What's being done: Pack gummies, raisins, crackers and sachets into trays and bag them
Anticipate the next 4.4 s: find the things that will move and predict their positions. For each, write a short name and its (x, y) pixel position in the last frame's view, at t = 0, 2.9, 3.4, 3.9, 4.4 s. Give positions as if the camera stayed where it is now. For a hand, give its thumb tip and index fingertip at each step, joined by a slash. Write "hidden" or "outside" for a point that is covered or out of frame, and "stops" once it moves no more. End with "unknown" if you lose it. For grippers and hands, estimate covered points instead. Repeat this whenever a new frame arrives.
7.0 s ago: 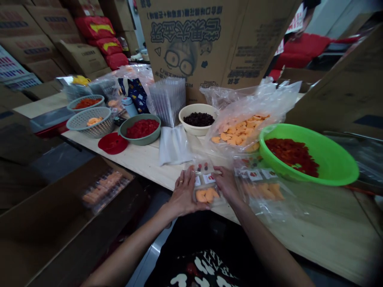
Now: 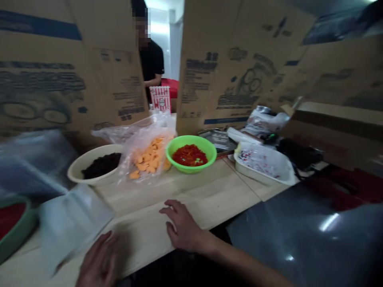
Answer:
stack of clear plastic trays: (217, 139) hidden hidden (227, 151) (153, 194)

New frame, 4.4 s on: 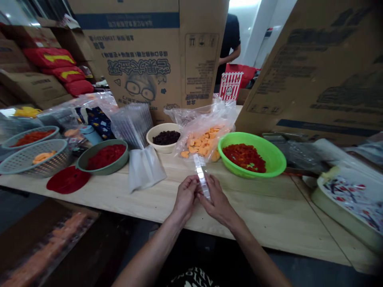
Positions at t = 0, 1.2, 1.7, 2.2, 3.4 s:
stack of clear plastic trays: (202, 177) (213, 198) (231, 192) (214, 198) (217, 200)
left hand: (200, 179)/(201, 180) (214, 196)/(212, 197) (209, 194)/(202, 202) unknown
right hand: (200, 198)/(203, 175) (218, 210)/(213, 186) (229, 204)/(233, 184) (217, 217)/(216, 188) (221, 214)/(223, 188)

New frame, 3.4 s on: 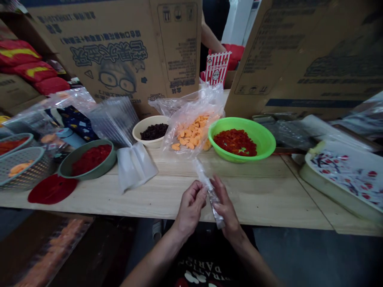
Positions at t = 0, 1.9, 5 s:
stack of clear plastic trays: (208, 190) hidden (153, 108)
clear plastic tray: hidden (220, 181) (191, 185)
left hand: (209, 189)/(208, 194) (205, 175)/(209, 179) (135, 111)/(139, 114)
right hand: (214, 202)/(215, 176) (270, 189)/(276, 179) (206, 156)/(200, 141)

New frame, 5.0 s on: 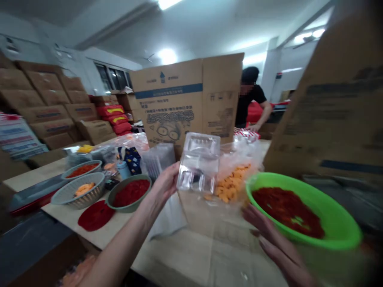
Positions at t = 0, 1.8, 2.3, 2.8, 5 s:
stack of clear plastic trays: (199, 163) outside (328, 244) (343, 197) hidden
clear plastic tray: hidden hidden (193, 211) (188, 258) (201, 262)
left hand: (186, 165)/(187, 166) outside (190, 220)/(187, 217) (176, 234)/(173, 246) unknown
right hand: (258, 232)/(245, 205) outside/(248, 262) unknown

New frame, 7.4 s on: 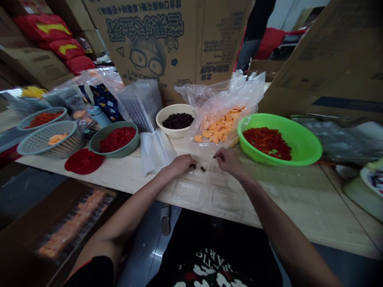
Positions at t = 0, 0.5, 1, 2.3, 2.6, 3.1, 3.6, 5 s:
handful of raisins: (192, 166) (204, 157) (207, 153) (196, 167) (201, 172) (228, 164) (254, 171) (257, 168)
left hand: (192, 168)/(196, 167) (213, 162)/(211, 162) (218, 158)/(215, 155) (206, 160)/(205, 160) (205, 175)/(206, 174) (236, 168)/(233, 165) (257, 176)/(261, 176) (266, 173)/(266, 174)
right hand: (219, 158)/(215, 157) (230, 169)/(224, 168) (221, 168)/(217, 164) (224, 170)/(221, 168) (238, 172)/(233, 169) (258, 172)/(252, 170) (278, 195)/(275, 190) (336, 203)/(323, 192)

